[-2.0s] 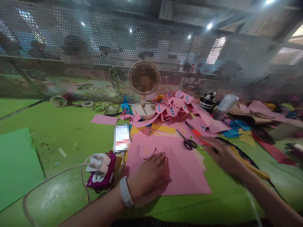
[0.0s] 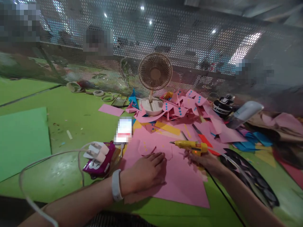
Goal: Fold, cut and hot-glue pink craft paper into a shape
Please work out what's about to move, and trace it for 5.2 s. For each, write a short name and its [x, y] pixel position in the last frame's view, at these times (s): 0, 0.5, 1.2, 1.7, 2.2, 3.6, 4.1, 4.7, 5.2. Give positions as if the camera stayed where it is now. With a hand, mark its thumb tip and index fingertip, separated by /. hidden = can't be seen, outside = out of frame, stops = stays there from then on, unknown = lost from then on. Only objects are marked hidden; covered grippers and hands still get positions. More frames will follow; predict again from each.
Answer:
yellow hot glue gun: [193, 147] [184, 150] [184, 151] [183, 151] [183, 151] hidden [184, 151] [206, 146] [238, 165]
right hand: [186, 154]/[185, 154] [178, 156]/[177, 157] [177, 156]/[173, 153] stops

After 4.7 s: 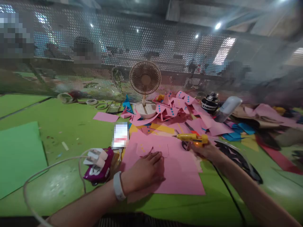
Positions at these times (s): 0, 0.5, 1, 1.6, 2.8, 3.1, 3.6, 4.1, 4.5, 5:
yellow hot glue gun: [194, 139] [225, 153] [228, 157] stops
right hand: [187, 145]/[187, 147] [224, 157]/[224, 148] [226, 153]/[224, 144] [152, 141]/[154, 132] [162, 149]/[162, 153] [164, 149]/[161, 150] [170, 168]/[168, 156] [168, 168]/[166, 155] [167, 166]/[164, 153] [170, 162]/[164, 152]

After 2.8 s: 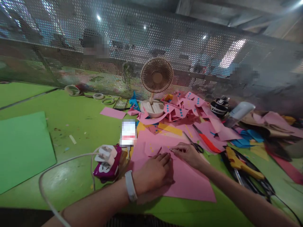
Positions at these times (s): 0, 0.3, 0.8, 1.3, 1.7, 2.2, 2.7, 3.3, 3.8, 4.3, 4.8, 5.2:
right hand: [172, 150]/[171, 154] [174, 150]/[170, 151] [180, 170]/[177, 157] [177, 170]/[175, 156] [175, 167]/[172, 154] [179, 164]/[172, 153] [178, 161]/[173, 151] [177, 164]/[173, 153] [176, 165]/[172, 152] [176, 165]/[172, 151] stops

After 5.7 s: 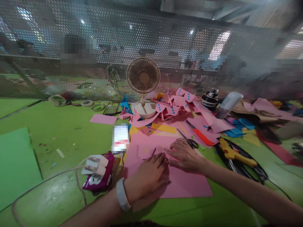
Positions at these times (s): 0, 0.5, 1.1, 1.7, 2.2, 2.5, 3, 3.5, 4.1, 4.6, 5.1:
yellow hot glue gun: [233, 154] [232, 153] [230, 152] [235, 147] [185, 155] [185, 155] [184, 154] [184, 154] [210, 137] [234, 151] [234, 155]
left hand: [171, 183]/[169, 161] [171, 184]/[168, 161] [171, 183]/[169, 162] [172, 181]/[171, 166] [170, 181]/[167, 172] [170, 182]/[168, 169] [169, 182]/[168, 167] [168, 181]/[168, 167] [171, 182]/[168, 164] [170, 182]/[169, 164] [170, 183]/[169, 168]
right hand: [169, 163]/[165, 152] [220, 151]/[213, 142] [239, 158]/[231, 146] [224, 150]/[217, 148] [179, 161]/[177, 163] [178, 160]/[177, 161] [179, 161]/[175, 158] [178, 161]/[174, 155] [204, 142]/[202, 141] [235, 155]/[235, 146] [172, 145]/[171, 131]

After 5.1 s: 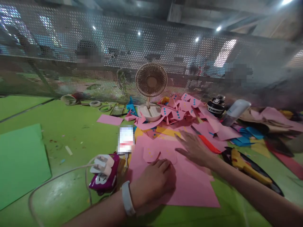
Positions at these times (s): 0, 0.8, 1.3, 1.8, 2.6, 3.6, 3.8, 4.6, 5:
right hand: [177, 149]/[176, 136] [155, 144]/[158, 135] [165, 138]/[163, 134] [154, 143]/[156, 135] [176, 143]/[175, 144] [178, 159]/[173, 156] [178, 164]/[174, 152] [178, 175]/[173, 160] [178, 175]/[173, 160]

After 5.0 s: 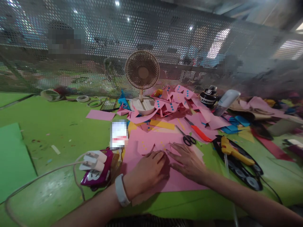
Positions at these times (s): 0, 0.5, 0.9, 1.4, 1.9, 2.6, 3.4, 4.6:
left hand: [168, 177]/[168, 159] [168, 177]/[168, 159] [175, 182]/[169, 159] [175, 183]/[168, 157] [174, 182]/[169, 157] [174, 182]/[168, 157] [174, 181]/[169, 157] [168, 176]/[159, 179]
right hand: [171, 165]/[166, 152] [170, 163]/[166, 152] [170, 164]/[166, 151] [169, 165]/[166, 151] [169, 165]/[166, 151] [169, 166]/[166, 151] [167, 164]/[163, 148] [165, 158]/[161, 140]

